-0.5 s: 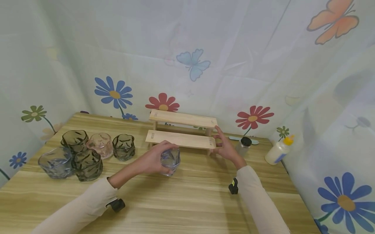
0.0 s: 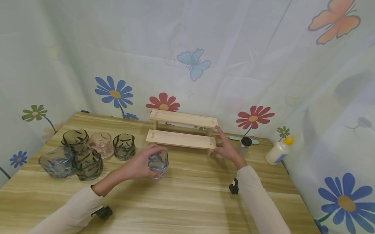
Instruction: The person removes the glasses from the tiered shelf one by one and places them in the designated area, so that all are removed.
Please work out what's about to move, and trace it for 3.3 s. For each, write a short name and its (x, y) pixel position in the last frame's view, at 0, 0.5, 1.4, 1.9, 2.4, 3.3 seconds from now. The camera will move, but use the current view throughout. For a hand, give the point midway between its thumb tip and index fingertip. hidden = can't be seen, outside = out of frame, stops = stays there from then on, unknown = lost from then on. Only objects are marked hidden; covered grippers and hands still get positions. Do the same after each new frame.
small blue-tinted textured glass: (158, 164) (145, 167) (129, 167) (124, 169) (123, 169) (118, 167)
left hand: (162, 162) (150, 163) (133, 163) (128, 162) (129, 157) (123, 155)

